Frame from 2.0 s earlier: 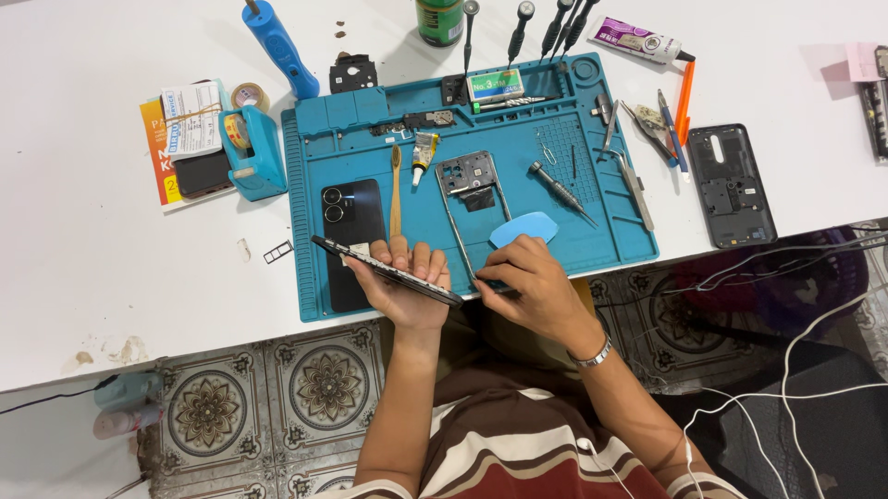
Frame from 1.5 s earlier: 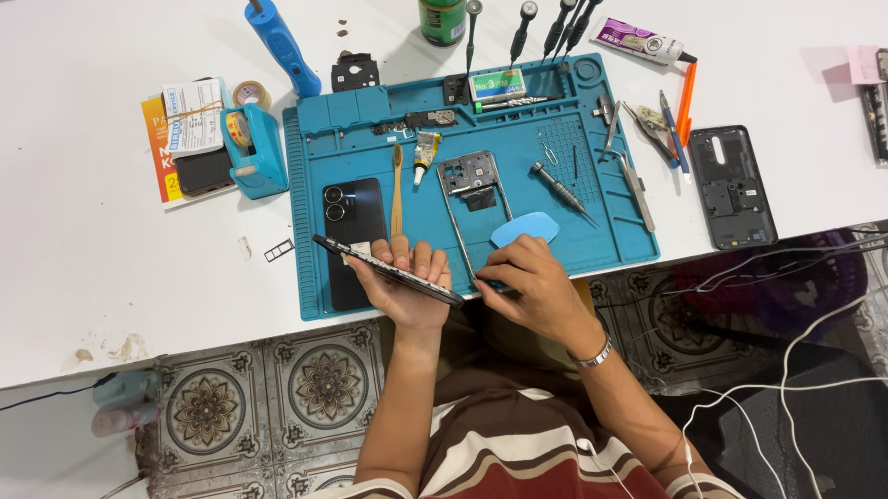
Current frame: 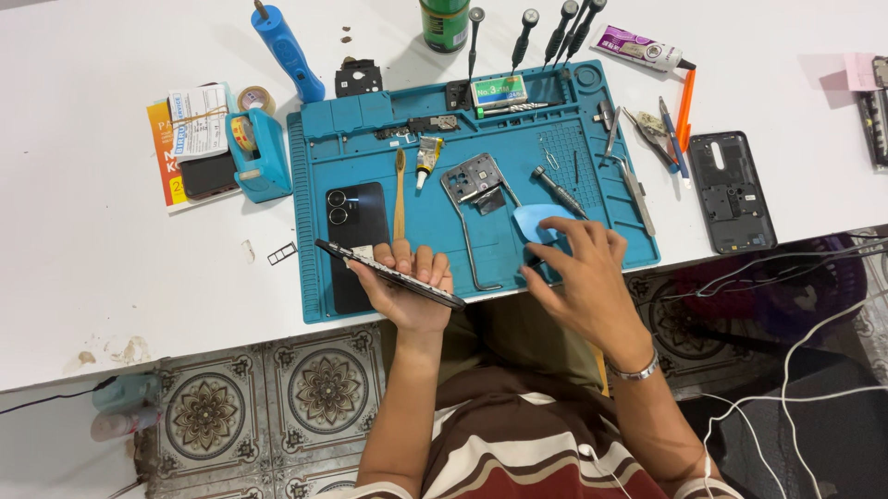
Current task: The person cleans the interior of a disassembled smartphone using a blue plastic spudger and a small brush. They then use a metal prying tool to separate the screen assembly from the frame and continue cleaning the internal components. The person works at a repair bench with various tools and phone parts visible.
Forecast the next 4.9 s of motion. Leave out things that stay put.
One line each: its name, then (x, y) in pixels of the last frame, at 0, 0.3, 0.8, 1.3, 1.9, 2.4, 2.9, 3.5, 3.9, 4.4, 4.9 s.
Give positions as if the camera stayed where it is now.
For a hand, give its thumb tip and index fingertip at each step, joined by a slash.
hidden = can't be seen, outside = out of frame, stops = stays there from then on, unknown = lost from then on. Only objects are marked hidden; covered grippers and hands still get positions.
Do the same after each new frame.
gray phone midframe with black plate: (491, 193) (501, 187) (499, 187) (485, 191) (469, 204) (457, 212) stops
thin L-shaped frame rail: (472, 259) (472, 259) (472, 259) (472, 259) (472, 259) (472, 259) (492, 249) (494, 252) (503, 251) (495, 265) (501, 253)
light blue plastic pry card: (542, 222) (540, 204) (545, 198) (543, 187) (543, 175) stops
gray metal precision screwdriver: (561, 194) (561, 194) (570, 186) (565, 181) (568, 169) (571, 182) stops
right hand: (524, 276)/(530, 250) (533, 267)/(546, 235) (538, 240)/(546, 225) (537, 228)/(539, 214) (532, 224)/(532, 210) (504, 244)/(511, 228) (509, 265)/(511, 252) (509, 264)/(512, 254) (525, 265)/(533, 246) (521, 268)/(527, 246) (513, 276)/(519, 248)

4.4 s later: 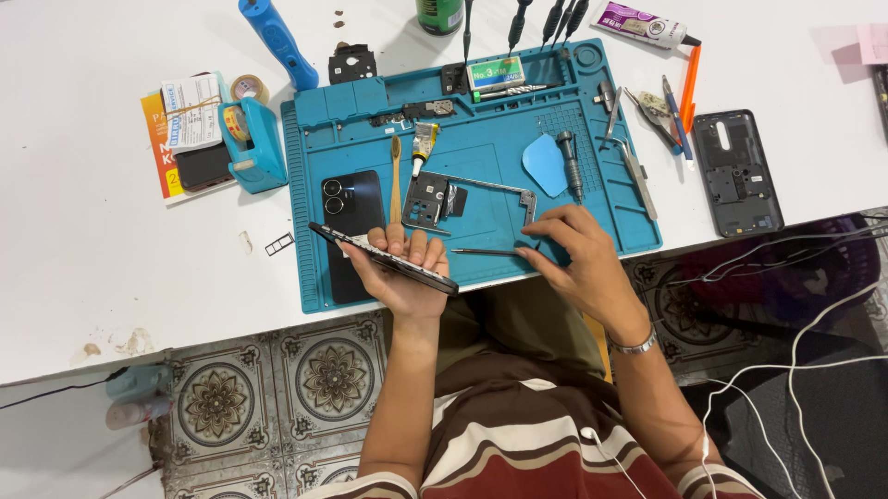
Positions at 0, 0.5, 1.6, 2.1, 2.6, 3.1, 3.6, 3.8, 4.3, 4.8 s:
right hand: (522, 255)/(528, 232) (514, 263)/(520, 234) (510, 250)/(508, 241) stops

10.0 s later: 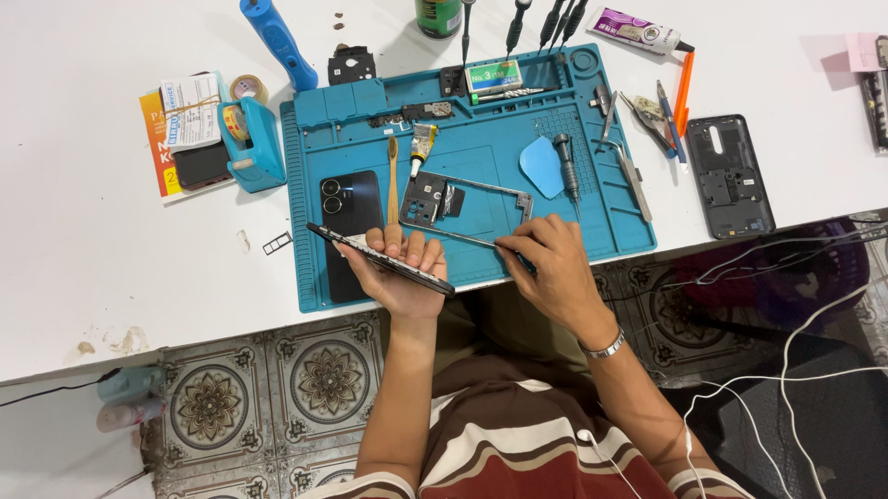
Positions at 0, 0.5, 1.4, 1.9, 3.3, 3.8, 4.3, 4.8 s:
gray phone midframe with black plate: (452, 201) (452, 201) (456, 203) (455, 204) (462, 211) (468, 220) stops
thin L-shaped frame rail: (486, 244) (484, 245) (451, 235) (452, 237) (450, 242) (458, 253) (476, 255) (478, 255)
right hand: (500, 253)/(499, 243) (497, 257)/(498, 239) (456, 247)/(454, 232) (455, 246)/(458, 232) (464, 247)/(460, 238) (486, 261)/(471, 252) (493, 264)/(492, 250) (500, 261)/(490, 250)

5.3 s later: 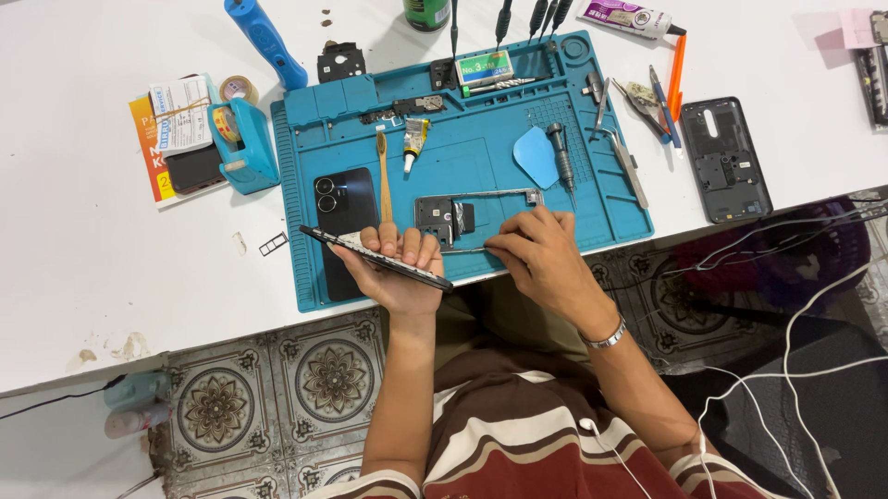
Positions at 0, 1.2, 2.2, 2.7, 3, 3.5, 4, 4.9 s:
thin L-shaped frame rail: (477, 249) (483, 251) (481, 252) (482, 251) (477, 252) (466, 253) (461, 250) (500, 245)
right hand: (500, 256)/(490, 245) (503, 255)/(497, 245) (498, 258)/(494, 247) (496, 258)/(493, 247) (489, 260)/(485, 248) (481, 261)/(477, 248) (486, 253)/(473, 249) (522, 259)/(538, 211)

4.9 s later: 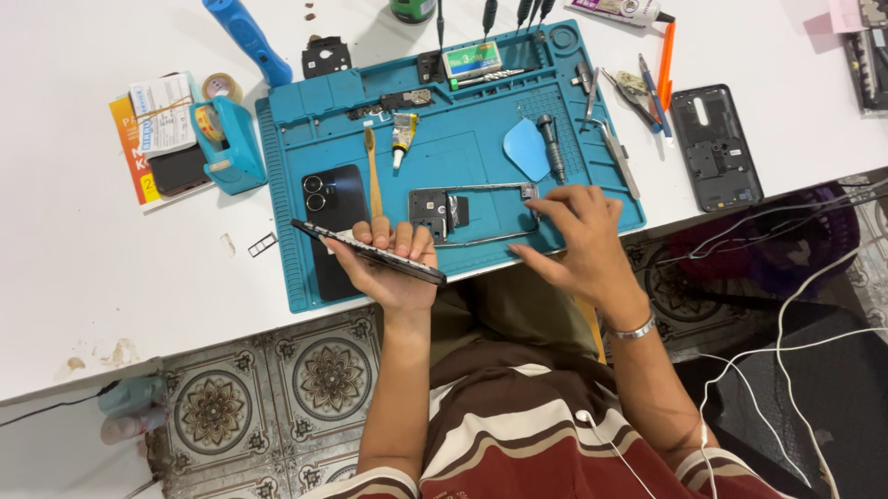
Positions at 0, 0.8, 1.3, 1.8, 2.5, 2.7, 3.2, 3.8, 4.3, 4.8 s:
right hand: (516, 253)/(531, 204) (519, 240)/(537, 211) (517, 238)/(534, 204) (516, 239)/(516, 214) (524, 229)/(524, 222) (523, 231)/(523, 223) (521, 234)/(521, 225) stops

